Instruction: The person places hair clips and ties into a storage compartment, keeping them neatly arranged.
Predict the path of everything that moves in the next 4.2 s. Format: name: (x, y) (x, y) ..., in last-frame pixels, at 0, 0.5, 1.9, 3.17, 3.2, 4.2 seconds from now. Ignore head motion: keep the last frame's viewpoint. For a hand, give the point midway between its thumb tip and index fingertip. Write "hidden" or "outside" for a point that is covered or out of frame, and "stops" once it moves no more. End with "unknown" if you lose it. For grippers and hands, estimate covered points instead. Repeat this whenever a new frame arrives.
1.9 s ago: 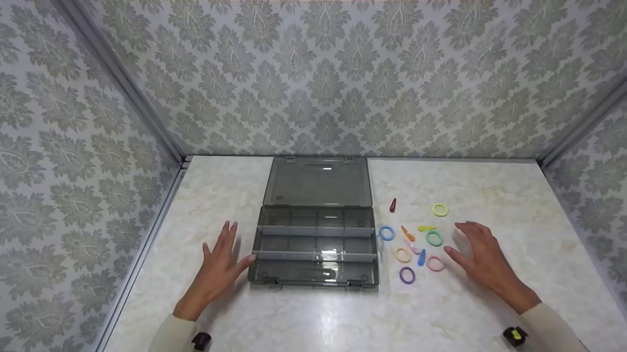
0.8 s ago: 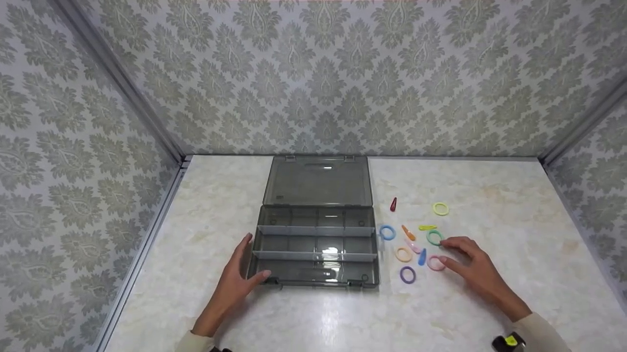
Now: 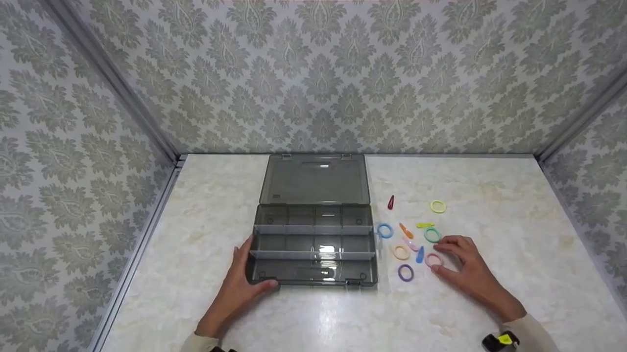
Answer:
pink hair tie: (434, 260) (433, 260) (429, 241) (377, 225) (376, 225) (348, 215)
right hand: (426, 255) (425, 257) (420, 239) (370, 224) (369, 224) (342, 216)

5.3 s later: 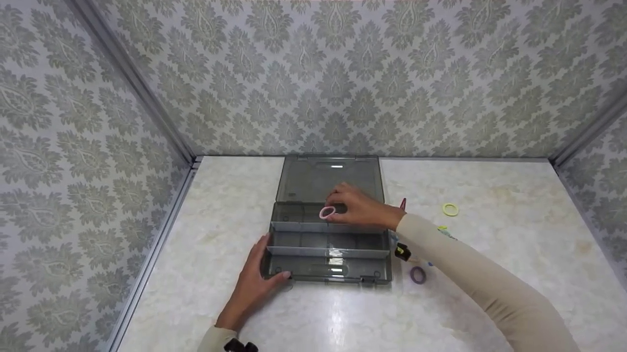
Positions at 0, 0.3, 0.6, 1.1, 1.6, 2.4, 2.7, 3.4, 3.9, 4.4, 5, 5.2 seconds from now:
pink hair tie: (327, 212) (318, 215) (309, 217) (301, 215) (293, 216) (289, 218) stops
right hand: (322, 213) (313, 214) (305, 216) (297, 214) (288, 215) (282, 217) (286, 215) (308, 212) (326, 213) (343, 215) (364, 213) (368, 213)

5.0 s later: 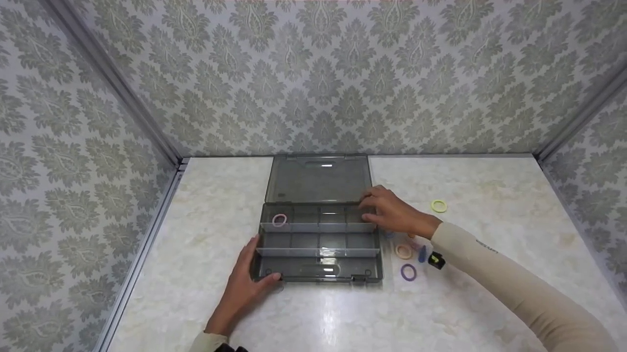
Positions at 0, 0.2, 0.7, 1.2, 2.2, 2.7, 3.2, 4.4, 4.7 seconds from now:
right hand: (355, 212) (358, 212) (366, 209) (375, 213) (379, 226) stops

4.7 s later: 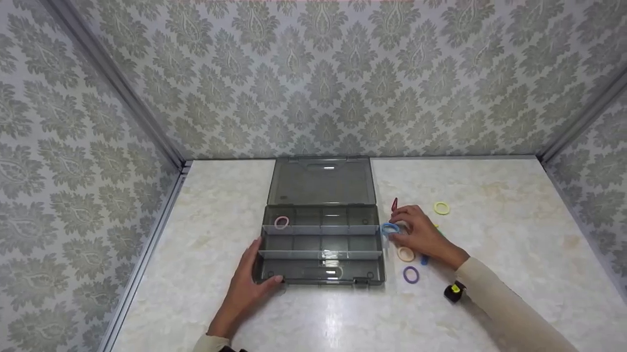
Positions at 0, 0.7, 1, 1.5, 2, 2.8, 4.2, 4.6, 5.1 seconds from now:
blue hair tie: (390, 228) (396, 222) (392, 219) (376, 216) (362, 213) (344, 214) (320, 215) (311, 215) (304, 218)
right hand: (383, 228) (389, 222) (384, 221) (370, 217) (356, 213) (338, 214) (315, 216) (306, 217) (300, 218)

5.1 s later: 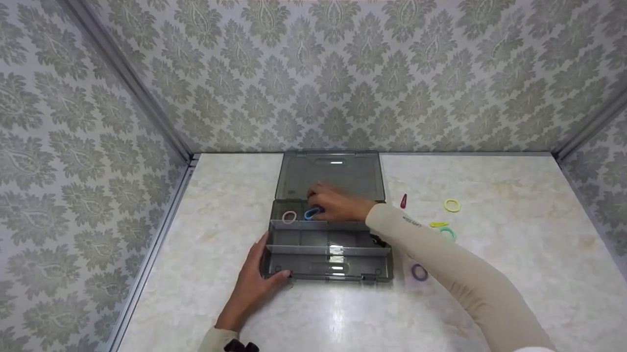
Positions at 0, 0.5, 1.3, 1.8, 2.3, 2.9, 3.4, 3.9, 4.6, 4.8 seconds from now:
right hand: (308, 212) (302, 215) (307, 213) (318, 212) (335, 212) (356, 209) (382, 196) (411, 189) (434, 192) (439, 194)

